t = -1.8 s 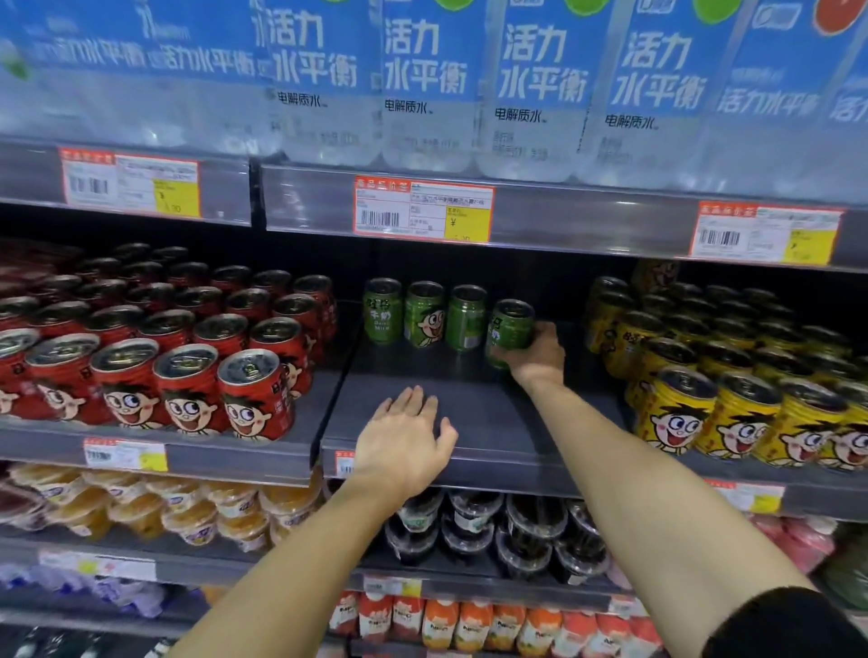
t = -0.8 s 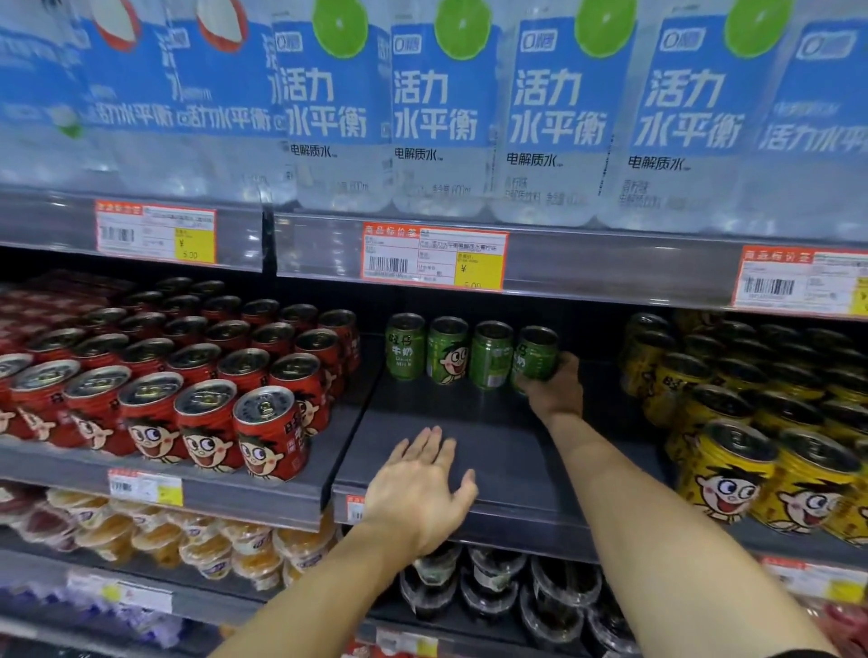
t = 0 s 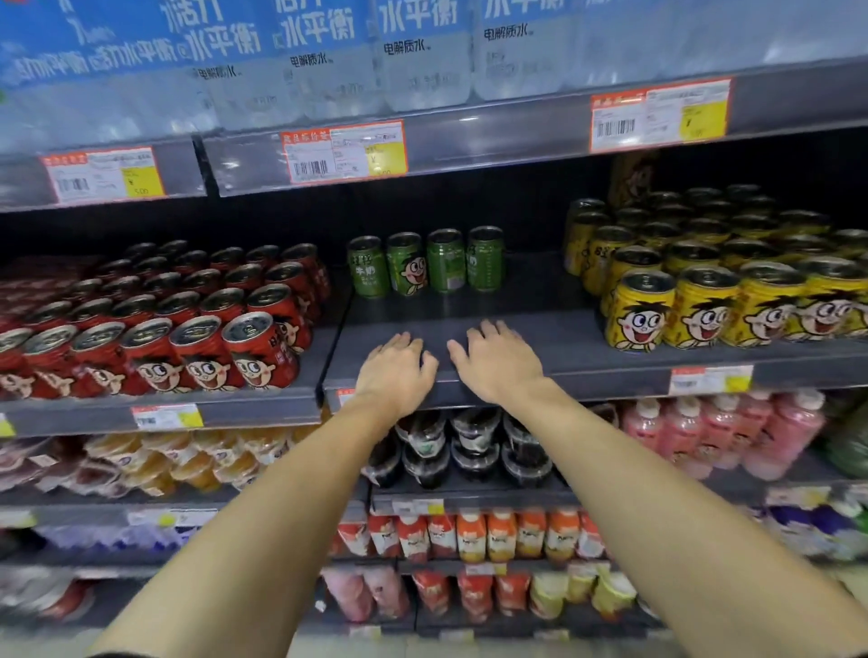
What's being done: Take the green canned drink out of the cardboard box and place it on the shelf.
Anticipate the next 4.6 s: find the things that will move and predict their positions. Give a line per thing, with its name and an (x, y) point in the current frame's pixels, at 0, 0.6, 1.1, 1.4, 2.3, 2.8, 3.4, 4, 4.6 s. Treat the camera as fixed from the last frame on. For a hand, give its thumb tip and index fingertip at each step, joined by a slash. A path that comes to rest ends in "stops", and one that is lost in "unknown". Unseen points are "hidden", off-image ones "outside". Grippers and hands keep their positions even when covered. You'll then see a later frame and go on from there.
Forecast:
left hand: (427, 351)/(417, 335) (423, 382)/(416, 379) (429, 549)/(428, 536) outside unknown
right hand: (454, 343)/(476, 335) (445, 369)/(476, 354) (456, 557)/(497, 555) outside unknown

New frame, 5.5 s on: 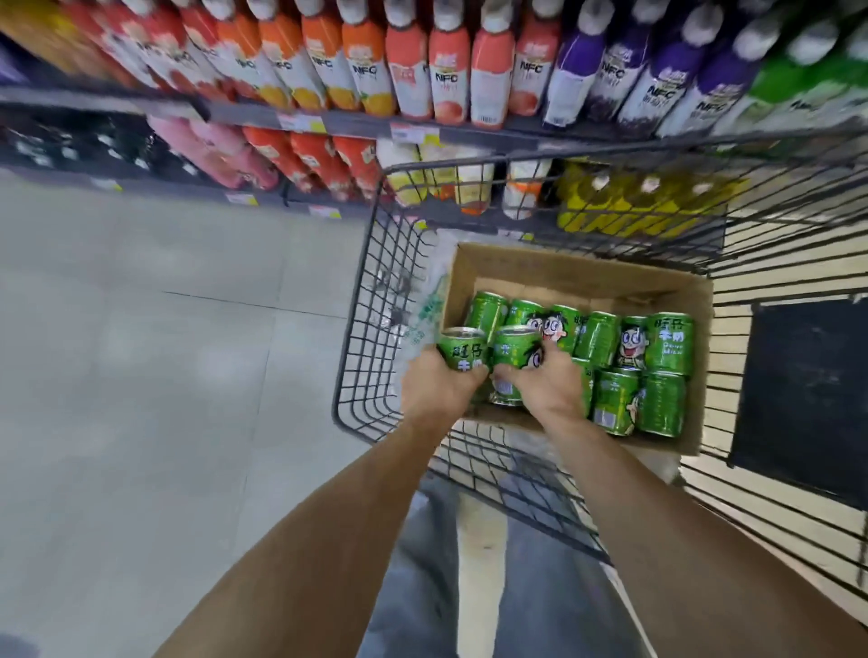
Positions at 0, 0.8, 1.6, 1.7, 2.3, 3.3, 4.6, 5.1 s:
green drink can: (514, 361) outside hidden hidden hidden hidden hidden hidden
green drink can: (462, 358) outside hidden hidden hidden hidden hidden hidden
left hand: (486, 366)/(457, 363) outside unknown
right hand: (493, 363)/(534, 344) outside unknown

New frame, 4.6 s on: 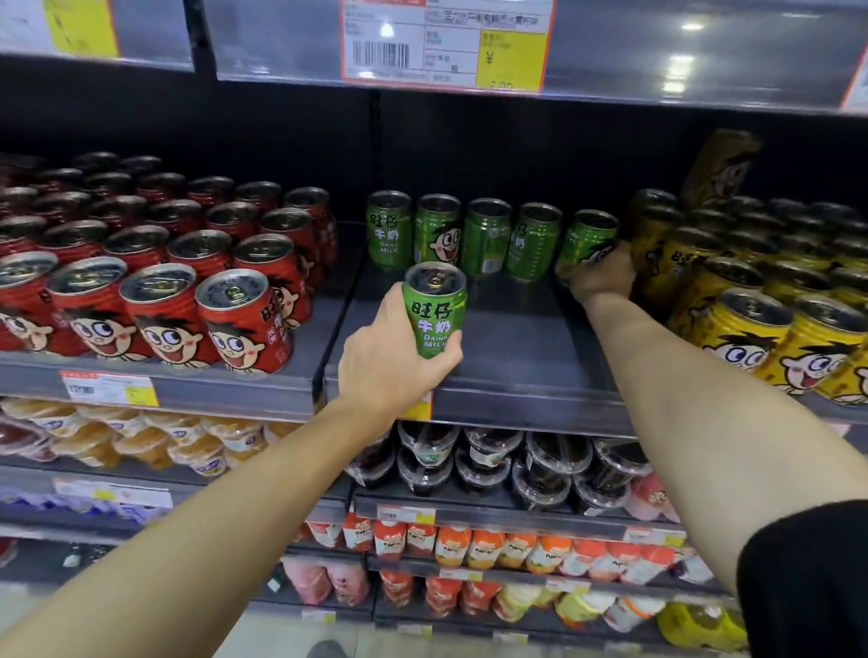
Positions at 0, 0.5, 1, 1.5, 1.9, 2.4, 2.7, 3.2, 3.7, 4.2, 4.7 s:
green drink can: (434, 309) (435, 308) (433, 308) (434, 308) (423, 307) (380, 263) (379, 250) stops
left hand: (455, 331)/(413, 292) (458, 332)/(414, 289) (454, 332)/(410, 294) (455, 329)/(408, 293) (446, 329)/(399, 287) (396, 282)/(352, 265) (398, 269)/(350, 252) (400, 265)/(350, 243) (421, 324)/(395, 319) (470, 430)/(446, 369) outside
right hand: (558, 262)/(606, 245) (553, 262)/(603, 241) (524, 307)/(549, 315) (483, 355)/(533, 338) (478, 364)/(524, 341) (479, 360)/(522, 339) (480, 360)/(522, 339) (479, 359)/(522, 339) (483, 358)/(526, 337) (485, 419)/(519, 368) outside

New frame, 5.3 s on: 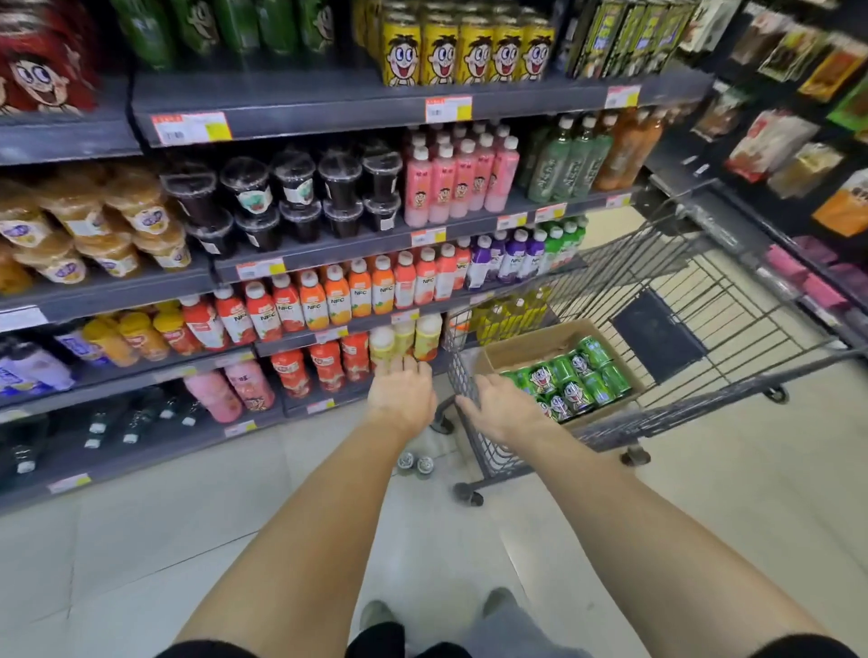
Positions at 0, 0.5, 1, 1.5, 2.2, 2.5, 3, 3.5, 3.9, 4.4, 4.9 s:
green drink can: hidden hidden hidden hidden (580, 391) (580, 391) (573, 389) (569, 390) (568, 390) (569, 379) (639, 331)
green drink can: hidden hidden hidden hidden (596, 390) (596, 390) (593, 390) (582, 391) (581, 390) (587, 375) (645, 323)
left hand: (430, 387)/(417, 366) (569, 401)/(554, 387) (642, 417)/(617, 398) (648, 380)/(628, 372) (591, 377)/(570, 379) (583, 385)/(560, 398) (576, 384)/(565, 393) (571, 388)/(553, 393) (573, 388)/(558, 392) (574, 374)/(551, 383) (650, 321)/(605, 324)
right hand: (461, 395)/(480, 381) (603, 415)/(617, 408) (690, 420)/(697, 417) (677, 374)/(683, 376) (613, 386)/(615, 381) (604, 393)/(608, 393) (596, 389)/(603, 388) (584, 392)/(590, 386) (580, 393)/(588, 388) (590, 381)/(595, 373) (655, 330)/(652, 318)

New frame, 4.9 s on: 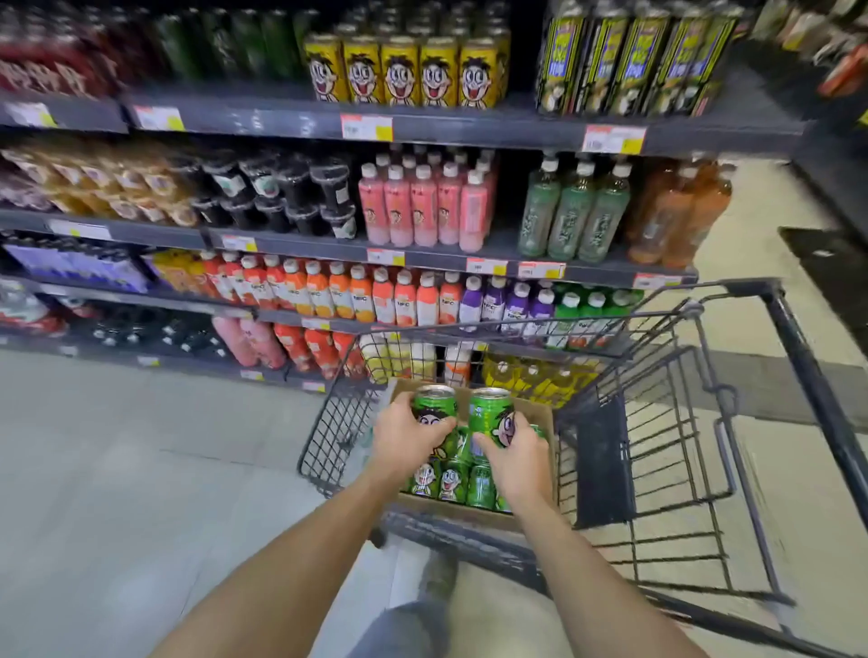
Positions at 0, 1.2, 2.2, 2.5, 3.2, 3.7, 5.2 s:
green drink can: (434, 419) outside (88, 37) (130, 39) (164, 60) (165, 60) (205, 40)
green drink can: (491, 422) (122, 241) (189, 53) (197, 51) (213, 67) stops
left hand: (459, 415)/(425, 397) (37, 245)/outside (108, 43)/(91, 23) (137, 34)/(123, 19) (173, 65)/(160, 45) (177, 75)/(162, 56) (215, 54)/(199, 54)
right hand: (474, 431)/(506, 419) (84, 261)/(129, 235) (162, 58)/(202, 48) (174, 57)/(209, 50) (192, 79)/(228, 59) stops

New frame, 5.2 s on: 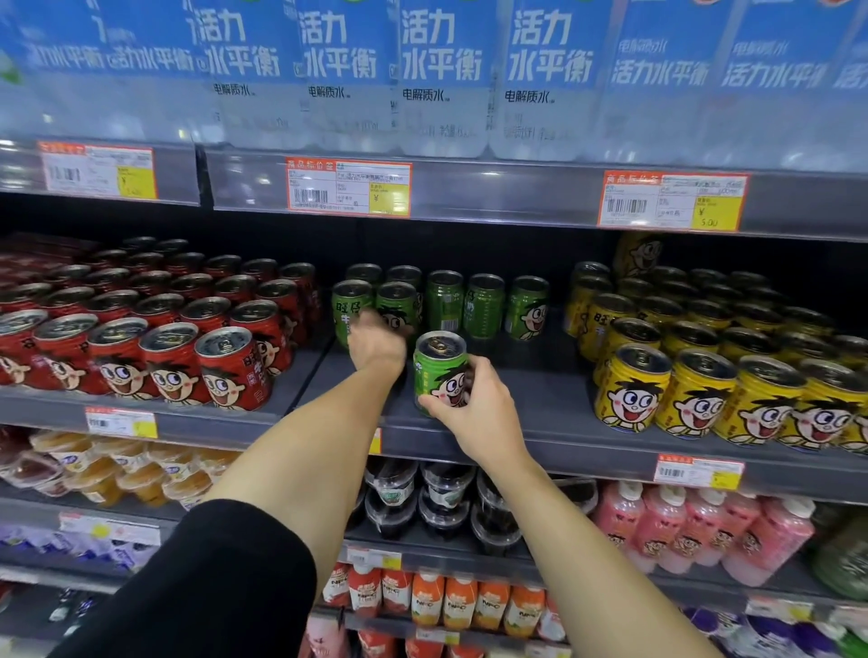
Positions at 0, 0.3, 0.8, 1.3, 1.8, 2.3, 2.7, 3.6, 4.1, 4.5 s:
green drink can: (441, 370) (442, 370) (442, 371) (444, 355) (442, 318) stops
left hand: (411, 330)/(382, 325) (401, 340)/(378, 345) (364, 382)/(363, 387) (364, 385)/(363, 387) (363, 385)/(363, 375) (363, 391)/(363, 385) (363, 388)/(360, 382) (379, 614)/(373, 588) outside outside
right hand: (420, 397)/(457, 359) (420, 397)/(458, 360) (417, 394)/(456, 363) (421, 379)/(463, 352) (423, 334)/(463, 311) (416, 333)/(463, 311) (411, 381)/(448, 377) (401, 610)/(449, 554) outside outside

